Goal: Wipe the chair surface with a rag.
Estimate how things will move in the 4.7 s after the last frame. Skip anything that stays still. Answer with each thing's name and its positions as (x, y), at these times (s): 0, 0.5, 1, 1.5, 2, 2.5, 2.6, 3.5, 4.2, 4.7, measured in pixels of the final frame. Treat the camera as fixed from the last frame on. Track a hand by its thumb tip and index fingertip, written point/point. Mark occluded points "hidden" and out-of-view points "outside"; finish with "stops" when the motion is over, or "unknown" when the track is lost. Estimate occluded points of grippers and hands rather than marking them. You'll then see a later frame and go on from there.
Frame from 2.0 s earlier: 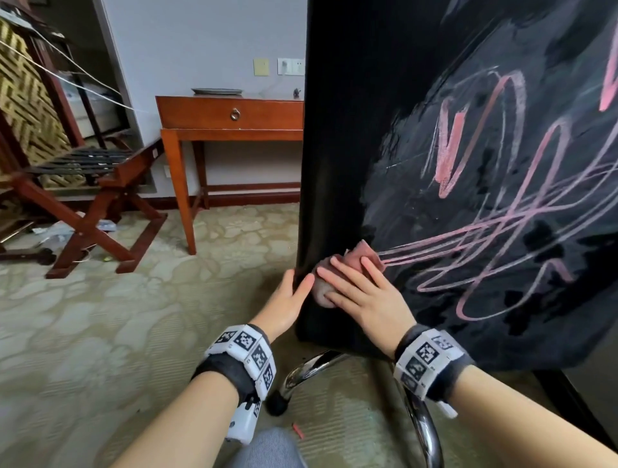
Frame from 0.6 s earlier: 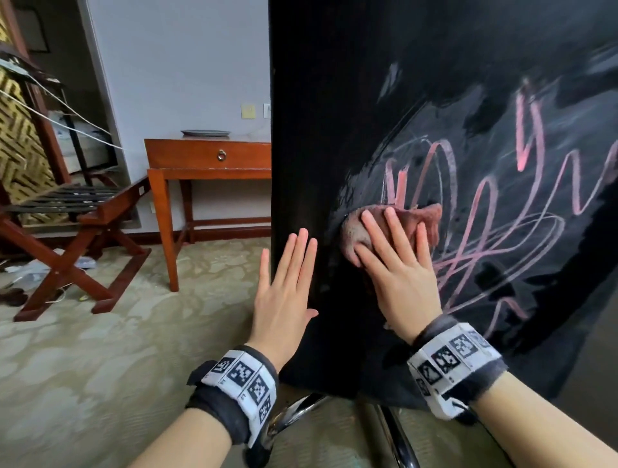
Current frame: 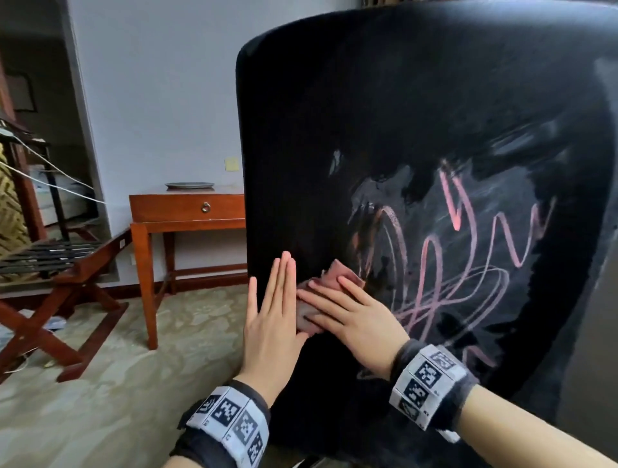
pinkish-brown rag: (326, 294) (321, 218) (357, 201) (444, 147) (448, 211) (390, 277) (387, 279) (369, 350) (368, 340) (366, 367)
left hand: (312, 338)/(289, 258) (328, 341)/(297, 258) (343, 266)/(333, 212) (421, 174)/(457, 146) (420, 216)/(445, 206) (375, 271)/(396, 264) (369, 268)/(390, 264) (355, 340)/(370, 337) (344, 327)/(365, 323) (347, 362)/(364, 357)
right hand: (328, 330)/(307, 310) (323, 252)/(306, 236) (355, 238)/(331, 214) (440, 188)/(415, 168) (483, 246)/(504, 163) (438, 304)/(438, 225) (438, 301)/(439, 224) (451, 325)/(452, 251) (432, 368)/(416, 295) (434, 363)/(420, 295)

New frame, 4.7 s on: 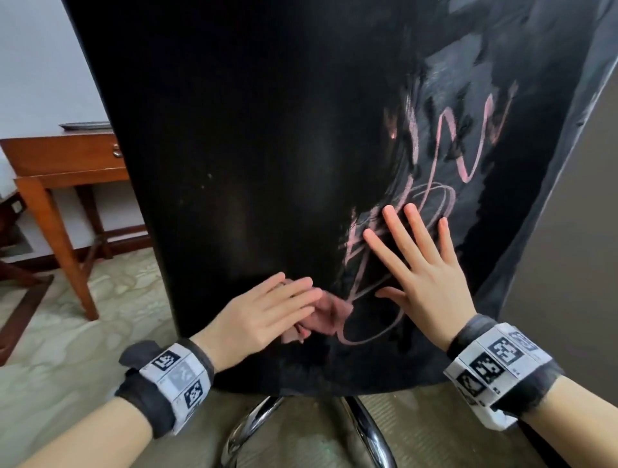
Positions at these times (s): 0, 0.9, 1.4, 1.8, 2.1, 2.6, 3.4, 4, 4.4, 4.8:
pinkish-brown rag: (315, 313) (339, 396) (354, 361) (364, 369) (371, 374) (397, 321) (350, 311) (385, 203) (457, 152) (478, 81)
left hand: (294, 311)/(313, 301) (323, 399)/(333, 395) (337, 366)/(359, 336) unknown
right hand: (387, 296)/(371, 226) (393, 294)/(381, 227) (317, 394)/(348, 350) unknown

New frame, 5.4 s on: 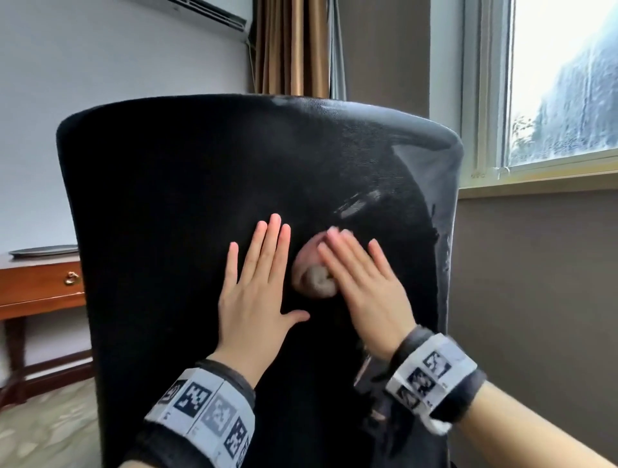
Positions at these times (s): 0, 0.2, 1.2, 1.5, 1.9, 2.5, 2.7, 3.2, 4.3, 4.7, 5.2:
pinkish-brown rag: (320, 265) (347, 211) (445, 159) (412, 230) (417, 286) (430, 304) (403, 260) (379, 336) (401, 355) (429, 390) (422, 443)
left hand: (307, 316)/(278, 228) (308, 321)/(281, 229) (295, 323)/(264, 237) (297, 322)/(264, 238) (302, 319)/(270, 238) (302, 316)/(271, 239) (301, 316)/(272, 241) (300, 318)/(275, 250) (353, 398)/(360, 317) (356, 391)/(364, 317) (351, 396)/(362, 325)
right hand: (344, 277)/(329, 242) (361, 239)/(362, 195) (439, 184)/(459, 140) (415, 254)/(425, 209) (412, 310)/(429, 270) (423, 324)/(447, 291) (405, 293)/(419, 252) (380, 357)/(397, 317) (402, 368)/(420, 327) (422, 396)/(450, 375) (413, 449)/(447, 428)

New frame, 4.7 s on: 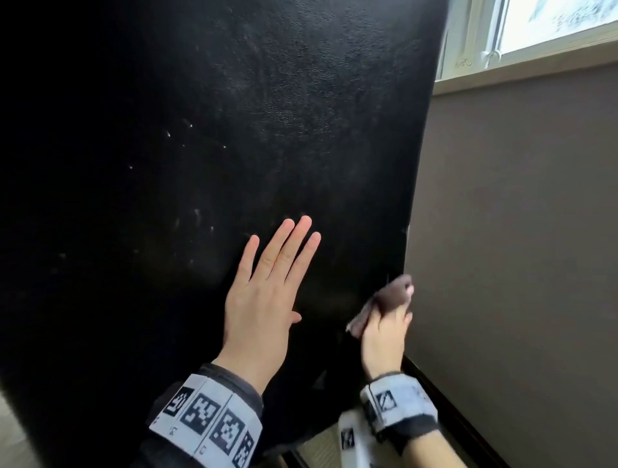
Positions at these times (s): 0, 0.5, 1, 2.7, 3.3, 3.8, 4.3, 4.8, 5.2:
pinkish-brown rag: (384, 301) (374, 347) (340, 381) (388, 358) (360, 393) (358, 355) (355, 291) (237, 306) (243, 319)
left hand: (304, 308)/(309, 227) (298, 313)/(307, 237) (284, 331)/(301, 258) (288, 332)/(303, 265) (183, 395)/(226, 310) (166, 396)/(215, 310) (126, 349)/(119, 253) (125, 369)/(70, 256) (109, 382)/(57, 251)
right hand: (377, 307)/(406, 286) (365, 353)/(399, 333) (325, 377)/(367, 358) (389, 347)/(394, 353) (352, 392)/(361, 392) unknown

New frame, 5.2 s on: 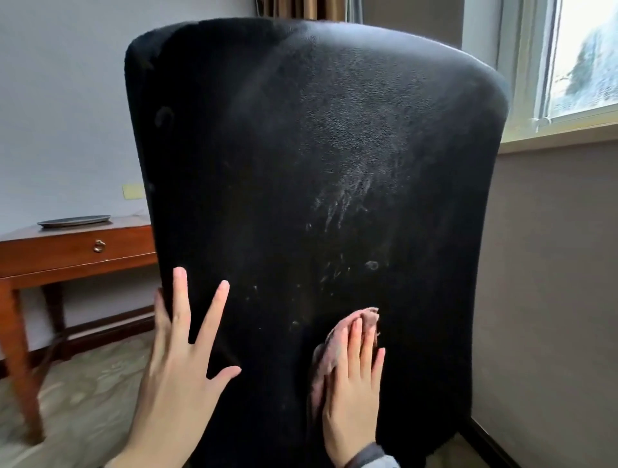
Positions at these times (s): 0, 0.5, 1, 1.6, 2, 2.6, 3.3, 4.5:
pinkish-brown rag: (339, 348) (306, 357) (282, 325) (298, 284) (274, 195) (314, 138) outside outside
left hand: (241, 391)/(225, 283) (242, 391)/(225, 285) (239, 394)/(227, 289) (243, 375)/(229, 281) (250, 329)/(198, 247) (325, 119)/(307, 134) outside outside
right hand: (335, 367)/(352, 321) (302, 364)/(312, 327) (270, 349)/(271, 304) (286, 314)/(297, 261) (253, 241)/(268, 164) (314, 174)/(322, 128) outside outside

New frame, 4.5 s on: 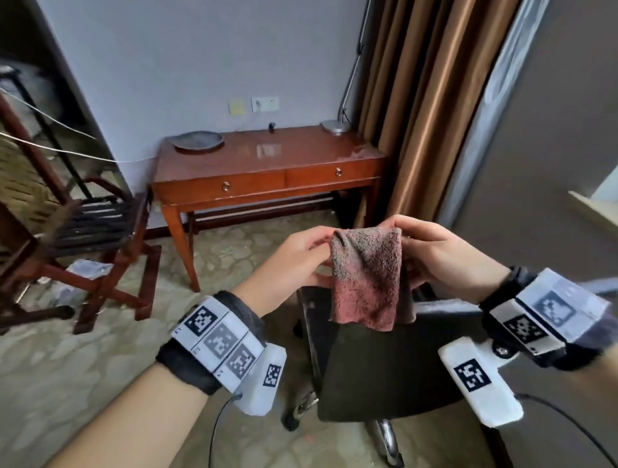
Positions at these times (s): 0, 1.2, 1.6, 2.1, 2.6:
pinkish-brown rag: (368, 277) (207, 130) (206, 125) (203, 129) (200, 144)
left hand: (341, 246)/(355, 239) (202, 134)/(202, 124) (203, 119)/(202, 121) (201, 133)/(198, 125) (197, 148)/(195, 143)
right hand: (384, 234)/(378, 244) (211, 116)/(206, 125) (208, 127)/(207, 121) (205, 132)/(204, 129) (204, 142)/(201, 139)

